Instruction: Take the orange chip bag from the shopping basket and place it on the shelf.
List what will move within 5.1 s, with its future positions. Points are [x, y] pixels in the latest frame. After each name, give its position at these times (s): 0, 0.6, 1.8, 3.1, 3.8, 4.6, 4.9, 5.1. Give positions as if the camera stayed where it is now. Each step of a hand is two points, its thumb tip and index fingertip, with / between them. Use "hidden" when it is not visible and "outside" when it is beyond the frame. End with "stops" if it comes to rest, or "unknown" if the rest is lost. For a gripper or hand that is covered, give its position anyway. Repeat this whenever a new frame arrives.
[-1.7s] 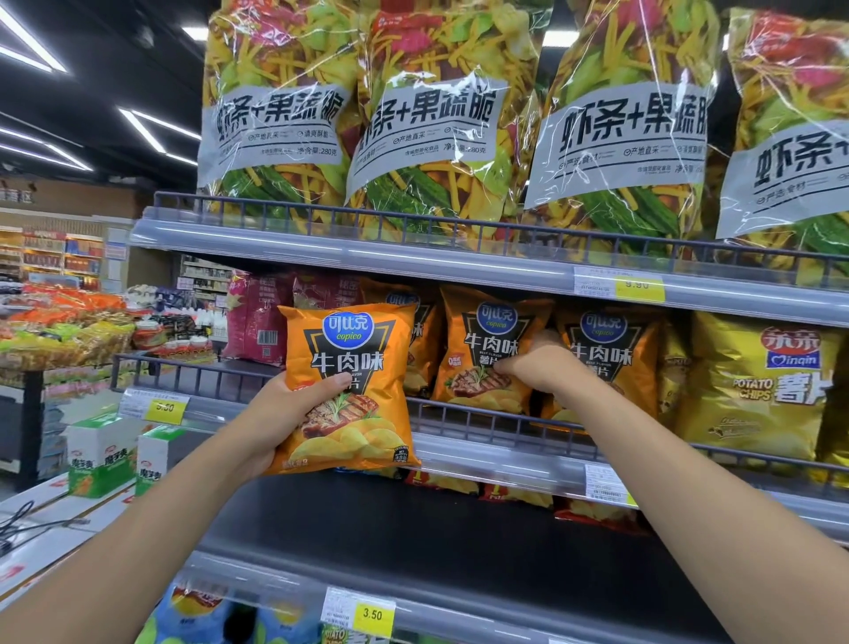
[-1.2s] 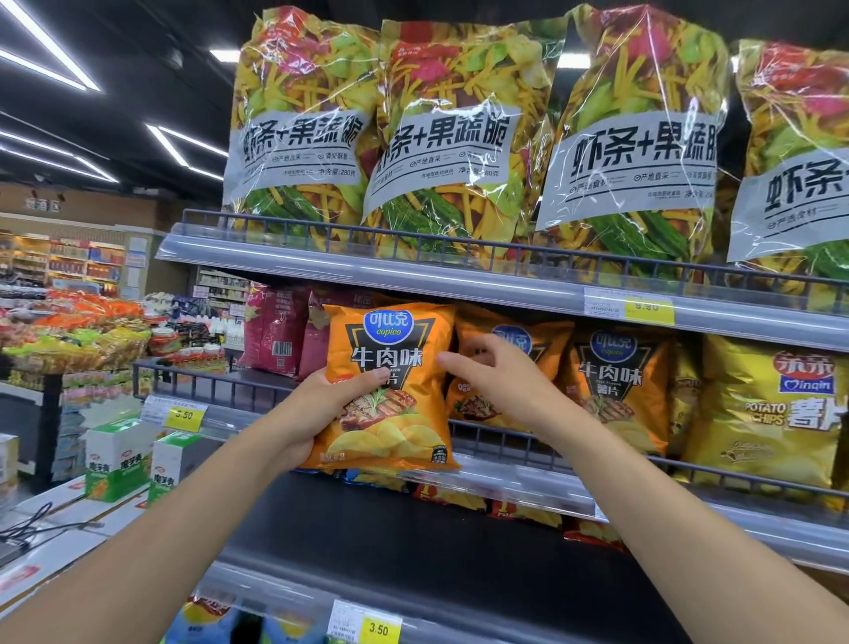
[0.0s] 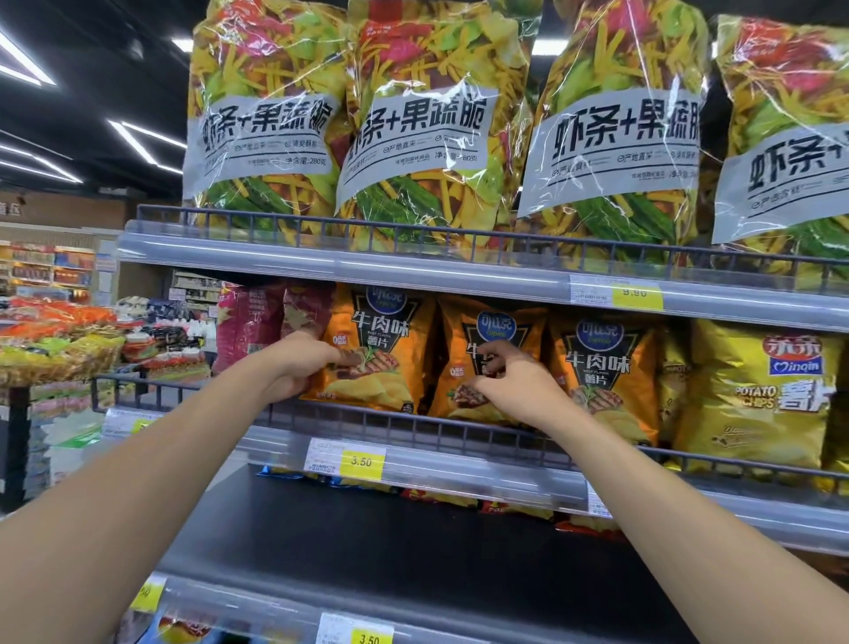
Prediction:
orange Copico chip bag: [486, 361] [483, 359] [510, 374] [487, 357] [501, 358] hidden hidden hidden
left hand: [360, 365]/[352, 356] [381, 379]/[347, 368] [404, 392]/[368, 350] [441, 387]/[450, 341] [524, 442]/[509, 385] unknown
right hand: [465, 373]/[476, 343] [474, 405]/[473, 338] [524, 415]/[531, 382] [502, 397]/[509, 346] [599, 451]/[599, 409] unknown

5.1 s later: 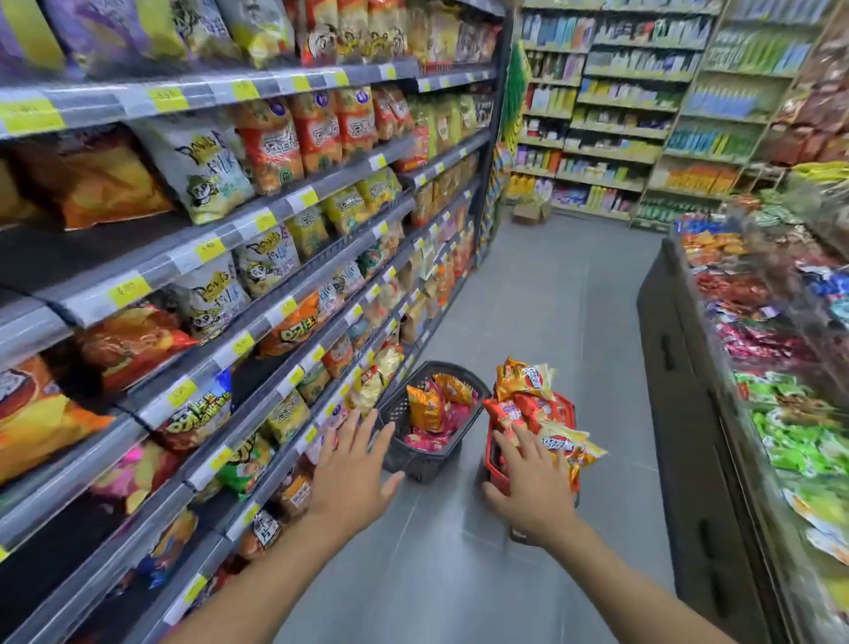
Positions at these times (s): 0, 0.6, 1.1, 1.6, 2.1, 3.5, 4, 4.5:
orange Copico chip bag: [424, 408] [424, 408] [424, 408] [424, 408] [425, 406] [433, 383] [434, 393] [432, 396]
left hand: [401, 477]/[384, 435] [422, 365]/[416, 334] [433, 336]/[427, 317] [424, 360]/[420, 346] [414, 384]/[419, 378] [437, 353]/[434, 366] [434, 360]/[432, 367] [435, 362]/[429, 368]
right hand: [484, 478]/[495, 427] [476, 369]/[490, 345] [473, 332]/[479, 319] [456, 353]/[463, 344] [454, 388]/[456, 382] [432, 365]/[439, 365] [442, 354]/[440, 365] [439, 360]/[440, 368]

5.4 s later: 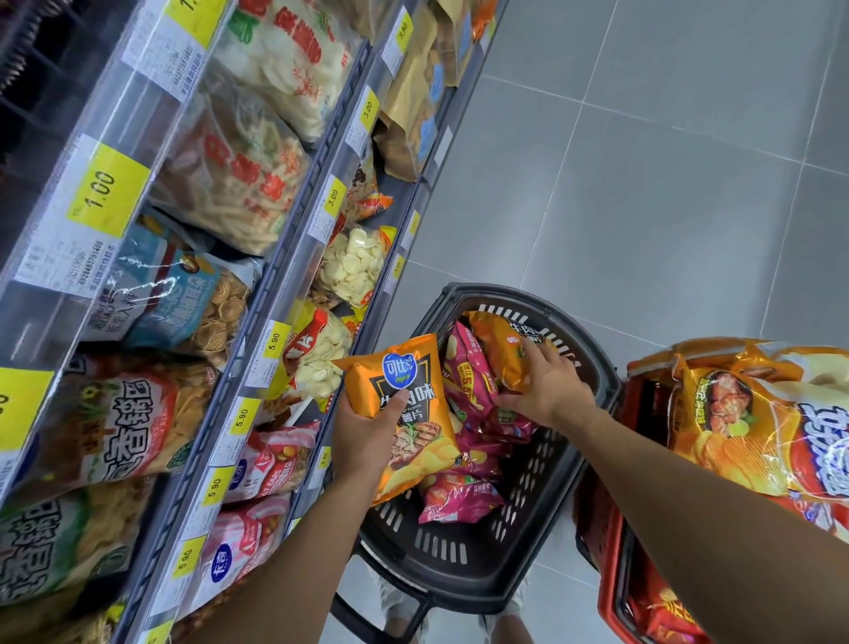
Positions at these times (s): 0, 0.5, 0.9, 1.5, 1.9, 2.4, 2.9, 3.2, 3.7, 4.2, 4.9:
orange Copico chip bag: [402, 416] [419, 402] [443, 400] outside hidden hidden hidden hidden hidden hidden hidden
orange Copico chip bag: [504, 351] [510, 358] [557, 350] [817, 458] hidden hidden hidden hidden hidden hidden hidden
left hand: [404, 384]/[364, 381] [419, 371]/[396, 371] [442, 356]/[422, 358] unknown
right hand: [490, 397]/[521, 340] [542, 387]/[534, 362] [582, 445]/[560, 380] unknown

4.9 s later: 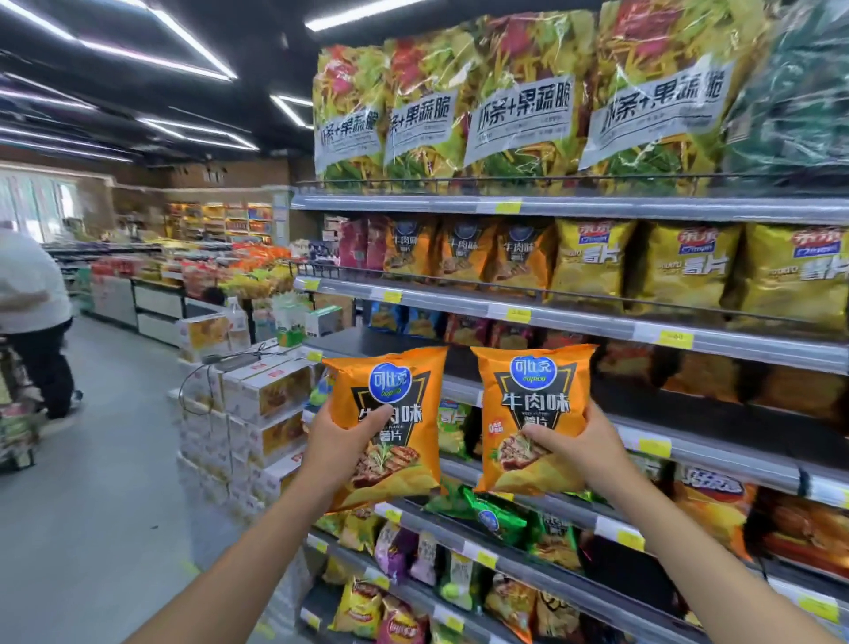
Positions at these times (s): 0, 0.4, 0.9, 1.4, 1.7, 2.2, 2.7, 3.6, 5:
orange Copico chip bag: [385, 426] [386, 338] [408, 292] [404, 274] [401, 271] [399, 270] [398, 270] [408, 274] [410, 251]
orange Copico chip bag: [533, 420] [501, 342] [512, 306] [496, 286] [499, 259] [508, 251] [512, 256] [487, 252] [512, 253]
left hand: [396, 400]/[361, 384] [392, 317]/[370, 312] [412, 279]/[402, 277] [412, 260]/[408, 259] [409, 257]/[409, 257] [407, 255]/[409, 255] [406, 255]/[407, 254] [417, 258]/[418, 257] [404, 229]/[412, 229]
right hand: [520, 431]/[549, 399] [491, 349]/[513, 329] [500, 305]/[526, 300] [486, 277]/[505, 280] [486, 248]/[508, 260] [491, 240]/[524, 243] [501, 261]/[522, 258] [484, 268]/[498, 251] [427, 257]/[448, 249]

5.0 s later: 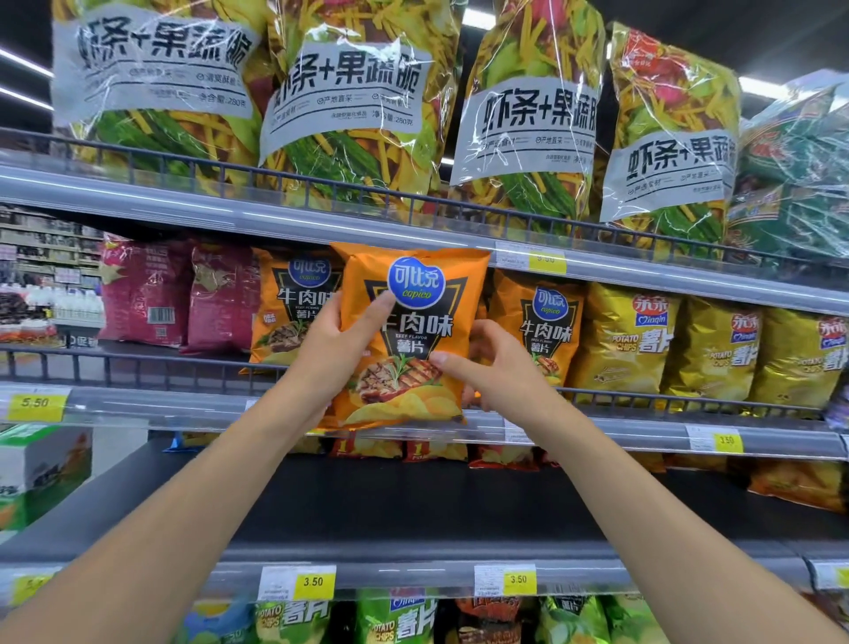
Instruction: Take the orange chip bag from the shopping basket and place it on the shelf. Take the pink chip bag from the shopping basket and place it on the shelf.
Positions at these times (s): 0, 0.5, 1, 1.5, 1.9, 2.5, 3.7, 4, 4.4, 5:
orange Copico chip bag: [406, 339] [421, 308] [408, 324] [426, 327] [431, 325] [456, 328] hidden hidden hidden hidden
left hand: [392, 289]/[384, 286] [390, 289]/[387, 272] [380, 301]/[380, 313] [404, 304]/[381, 304] [407, 317]/[380, 307] [478, 430]/[433, 367] outside outside outside outside
right hand: [435, 349]/[453, 327] [441, 330]/[462, 304] [438, 335]/[440, 338] [463, 322]/[479, 321] [462, 343]/[476, 341] [599, 476]/[610, 434] unknown

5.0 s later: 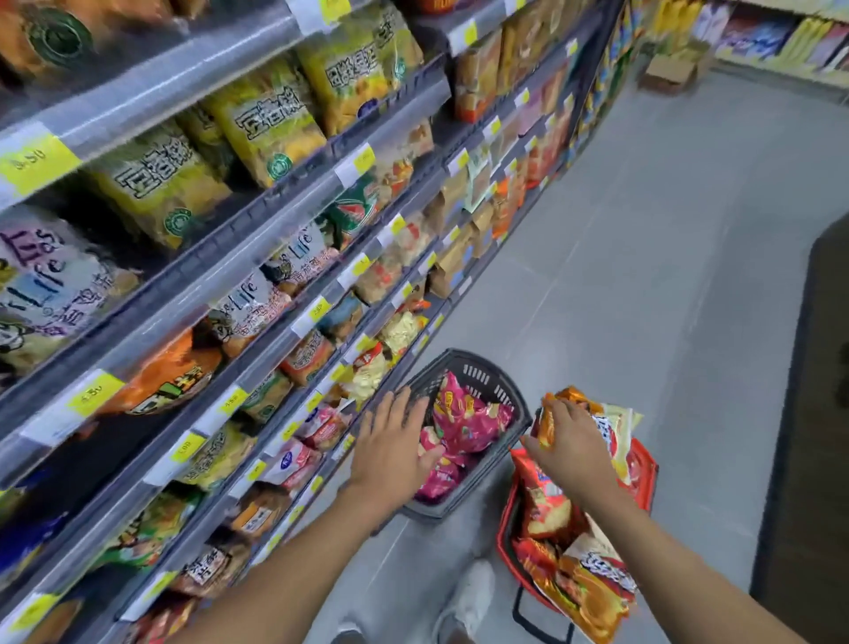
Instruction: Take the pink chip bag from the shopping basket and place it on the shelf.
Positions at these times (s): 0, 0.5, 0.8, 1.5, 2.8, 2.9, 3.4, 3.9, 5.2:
pink Lay's chip bag: [455, 408] [455, 408] [459, 408] [464, 410] [388, 416] [384, 411] [382, 416] [395, 414] [436, 329]
pink Lay's chip bag: [488, 424] [488, 424] [488, 424] [488, 424] [488, 424] [488, 424] [484, 424] [481, 428] [530, 276]
left hand: [442, 438]/[422, 389] [440, 400]/[428, 376] [428, 392]/[424, 381] [445, 376]/[435, 365] [401, 387]/[385, 383] [398, 382]/[380, 378] [396, 389]/[379, 380] [411, 382]/[391, 374] [452, 287]/[412, 288]
right hand: [520, 437]/[544, 403] [477, 420]/[487, 410] [456, 409]/[472, 400] [485, 368]/[476, 377] [463, 428]/[461, 430] [470, 437]/[468, 433] [471, 420]/[498, 426] [476, 426]/[496, 421] [513, 355]/[560, 278]

